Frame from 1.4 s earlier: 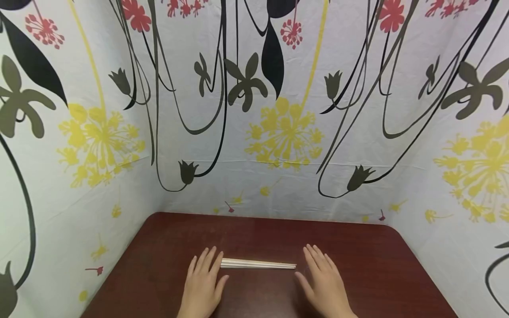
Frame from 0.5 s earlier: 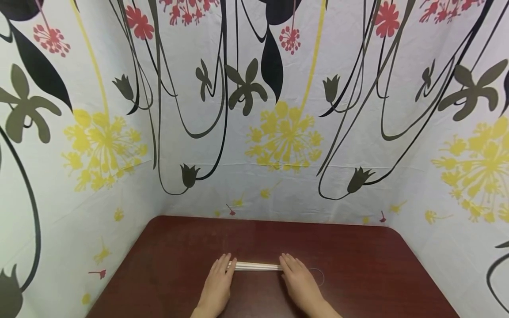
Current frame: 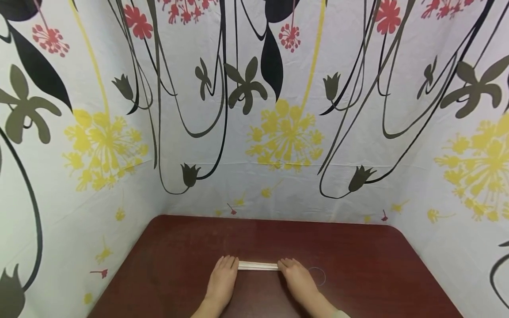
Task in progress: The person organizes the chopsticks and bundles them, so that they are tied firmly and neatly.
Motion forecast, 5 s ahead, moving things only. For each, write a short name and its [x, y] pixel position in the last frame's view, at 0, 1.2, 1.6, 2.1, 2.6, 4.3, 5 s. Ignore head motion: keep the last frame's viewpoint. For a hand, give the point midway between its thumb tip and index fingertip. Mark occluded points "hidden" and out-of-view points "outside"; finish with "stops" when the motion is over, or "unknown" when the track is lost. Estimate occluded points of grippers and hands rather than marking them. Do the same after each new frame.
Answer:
left hand: [238, 266] [241, 270] [239, 276] [240, 273] [246, 270] [238, 255] [232, 254]
right hand: [288, 267] [285, 271] [285, 276] [286, 265] [299, 250] [318, 224] [312, 239]

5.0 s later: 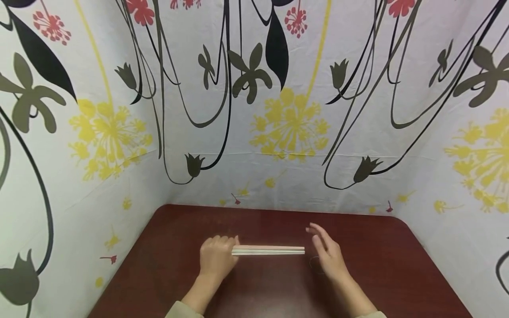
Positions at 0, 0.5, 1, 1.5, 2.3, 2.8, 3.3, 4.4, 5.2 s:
bunch of pale chopsticks: [260, 251] [257, 252] [254, 252] [252, 247] [256, 240] [258, 241] [261, 250] [252, 238] [259, 239]
blue rubber band: [318, 267] [320, 268] [309, 256] [293, 244] [287, 248] [291, 246] [300, 250] [281, 243] [295, 236]
right hand: [316, 231] [329, 265] [313, 248] [300, 247] [277, 269] [307, 252] [302, 243] [271, 270] [308, 247]

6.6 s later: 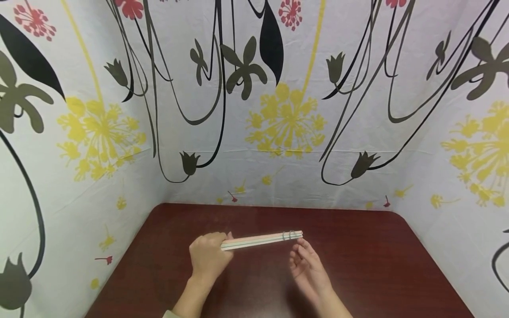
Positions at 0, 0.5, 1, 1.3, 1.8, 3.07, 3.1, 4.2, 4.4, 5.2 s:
bunch of pale chopsticks: [254, 241] [252, 243] [258, 248] [259, 249] [262, 252] [264, 255] [266, 256] [267, 257] [267, 257] [265, 253]
blue rubber band: [289, 236] [288, 239] [286, 248] [286, 249] [281, 253] [272, 255] [274, 256] [268, 257] [268, 257] [266, 253]
left hand: [230, 242] [227, 243] [232, 245] [232, 244] [237, 247] [242, 250] [243, 250] [245, 252] stops
right hand: [304, 246] [305, 237] [291, 247] [292, 251] [285, 255] [280, 258] [280, 259] [278, 259] [280, 259] [294, 253]

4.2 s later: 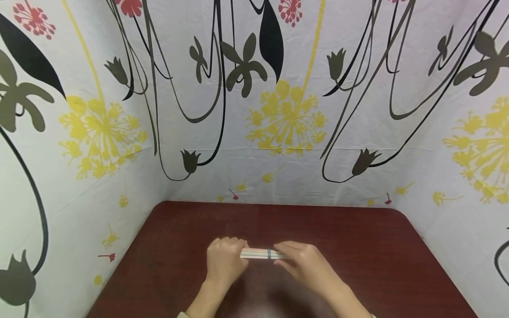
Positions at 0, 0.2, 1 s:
right hand: [278, 257] [280, 256] [295, 250]

